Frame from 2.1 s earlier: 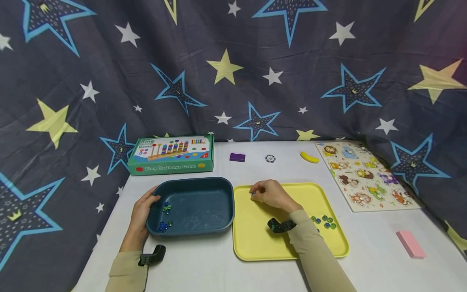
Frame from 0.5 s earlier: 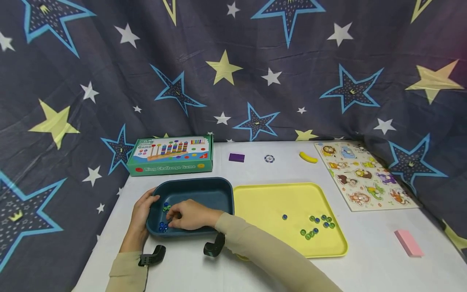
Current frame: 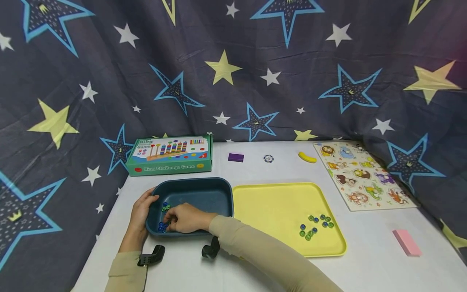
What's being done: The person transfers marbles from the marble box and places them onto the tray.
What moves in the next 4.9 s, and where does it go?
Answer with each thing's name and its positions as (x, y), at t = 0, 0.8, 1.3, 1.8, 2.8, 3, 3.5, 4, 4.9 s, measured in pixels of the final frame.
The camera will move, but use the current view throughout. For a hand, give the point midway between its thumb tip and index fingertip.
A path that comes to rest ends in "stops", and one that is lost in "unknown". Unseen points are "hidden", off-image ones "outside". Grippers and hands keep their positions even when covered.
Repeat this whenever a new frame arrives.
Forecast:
green glass marble: hidden (169, 229) (168, 229) (177, 217) (233, 186) (244, 185) (242, 193) (240, 196) (241, 192)
right hand: (171, 228) (175, 233) (175, 232) (183, 218) (240, 187) (250, 186) (249, 194) (247, 196) (247, 192)

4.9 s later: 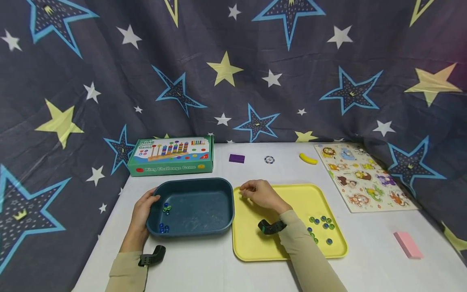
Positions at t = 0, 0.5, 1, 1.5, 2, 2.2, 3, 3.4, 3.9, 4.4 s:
green glass marble: (242, 192) (272, 205) (309, 220) stops
blue glass marble: hidden hidden hidden hidden hidden hidden hidden (169, 230) (174, 229) (192, 212)
right hand: (248, 192) (231, 185) (195, 203) (178, 219) (175, 226) (175, 229) (175, 233) (174, 234) (182, 231) (198, 213)

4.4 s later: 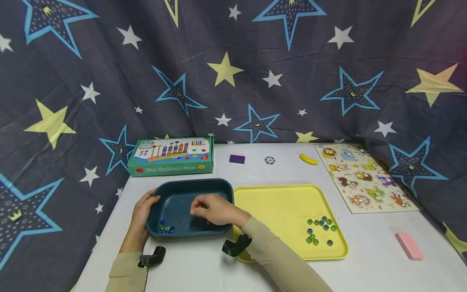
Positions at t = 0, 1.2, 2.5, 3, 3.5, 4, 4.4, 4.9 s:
blue glass marble: (192, 213) (251, 191) (245, 196) (315, 251) stops
right hand: (198, 214) (255, 190) (251, 196) (252, 186) (224, 195) (190, 216) (180, 226) (172, 233)

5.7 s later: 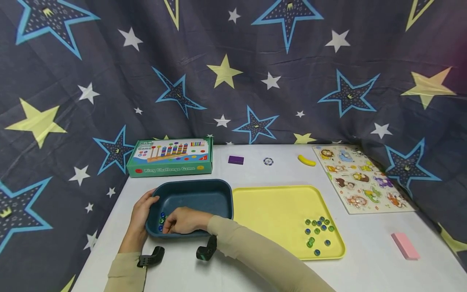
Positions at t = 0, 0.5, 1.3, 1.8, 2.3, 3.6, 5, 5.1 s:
blue glass marble: (166, 230) (174, 218) (225, 185) (246, 184) (247, 189) (244, 196) (328, 249) (328, 249)
right hand: (171, 235) (181, 219) (232, 186) (252, 185) (253, 190) (251, 196) (186, 216) (183, 218)

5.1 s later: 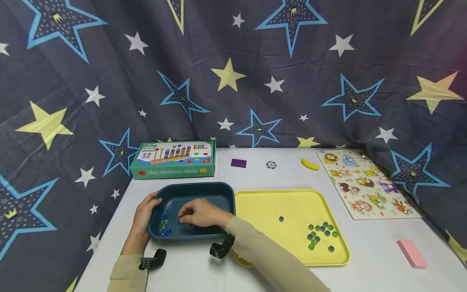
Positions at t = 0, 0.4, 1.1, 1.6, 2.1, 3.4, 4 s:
blue glass marble: (169, 232) (169, 232) (170, 232) (169, 233) (171, 234) (233, 189) (247, 194)
right hand: (185, 221) (180, 227) (176, 235) (176, 238) (178, 238) (240, 190) (253, 194)

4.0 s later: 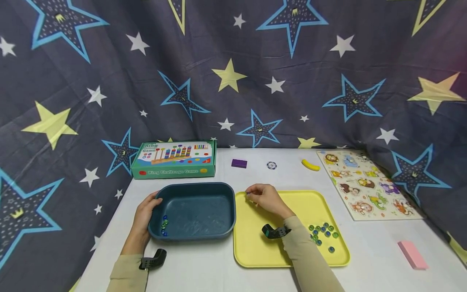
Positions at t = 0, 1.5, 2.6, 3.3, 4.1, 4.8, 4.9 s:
blue glass marble: (247, 195) (309, 242) stops
right hand: (254, 195) (256, 194) (185, 223) (179, 231) (173, 236) stops

